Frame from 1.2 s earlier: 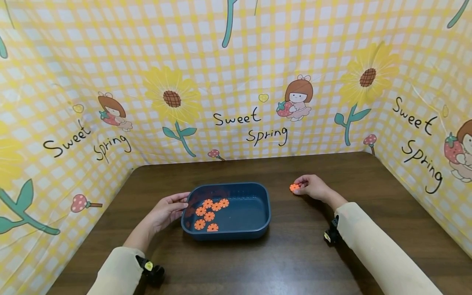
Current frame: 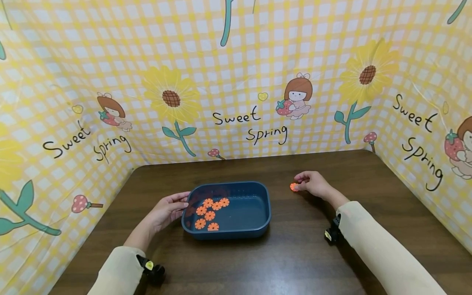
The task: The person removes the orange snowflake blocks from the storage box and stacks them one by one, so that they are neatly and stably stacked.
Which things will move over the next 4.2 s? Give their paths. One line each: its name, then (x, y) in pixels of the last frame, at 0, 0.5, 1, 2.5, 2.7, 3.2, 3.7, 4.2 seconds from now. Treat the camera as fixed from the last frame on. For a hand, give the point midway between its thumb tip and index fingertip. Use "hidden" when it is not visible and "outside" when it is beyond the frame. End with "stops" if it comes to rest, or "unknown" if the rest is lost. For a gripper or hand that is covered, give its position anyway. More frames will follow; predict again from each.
right hand: (286, 182) (271, 177) (241, 184) (206, 222) stops

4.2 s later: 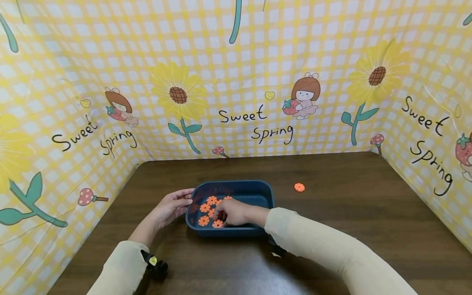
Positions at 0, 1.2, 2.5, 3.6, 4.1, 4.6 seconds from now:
orange snowflake block: (218, 225) (220, 221) (236, 191) (286, 174) (298, 178) (300, 182)
right hand: (211, 222) (213, 219) (228, 190) (277, 174) (289, 179) (291, 182)

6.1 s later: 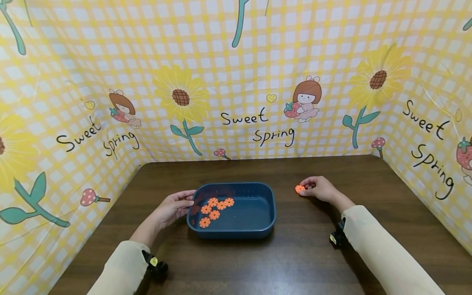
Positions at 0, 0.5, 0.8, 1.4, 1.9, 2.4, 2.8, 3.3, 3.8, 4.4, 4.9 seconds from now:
right hand: (292, 189) (292, 187) (289, 183) (262, 175) (239, 182) (226, 194) (222, 200) (221, 204) (221, 206) stops

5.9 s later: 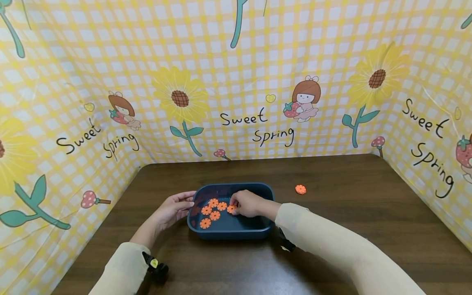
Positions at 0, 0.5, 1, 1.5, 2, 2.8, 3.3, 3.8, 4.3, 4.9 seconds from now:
orange snowflake block: (232, 209) (231, 207) (234, 199) (246, 186) (269, 176) (299, 180) (301, 186) stops
right hand: (223, 208) (222, 206) (225, 198) (236, 186) (260, 177) (289, 181) (292, 185) stops

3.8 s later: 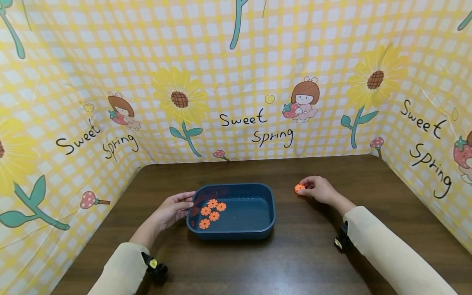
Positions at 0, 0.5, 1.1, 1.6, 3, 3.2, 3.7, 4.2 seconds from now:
right hand: (290, 187) (290, 188) (289, 189) (290, 188) (254, 176) (244, 179) (225, 190) (215, 202)

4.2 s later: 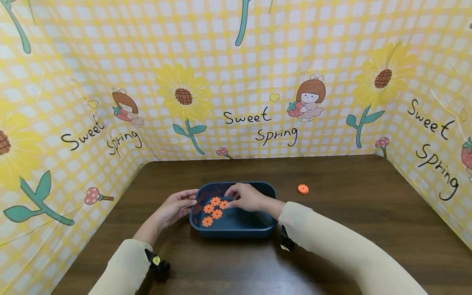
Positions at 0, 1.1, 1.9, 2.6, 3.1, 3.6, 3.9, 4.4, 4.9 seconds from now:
orange snowflake block: (224, 205) (224, 206) (225, 208) (226, 211) (227, 211) (227, 211) (227, 211) (228, 207) (232, 197)

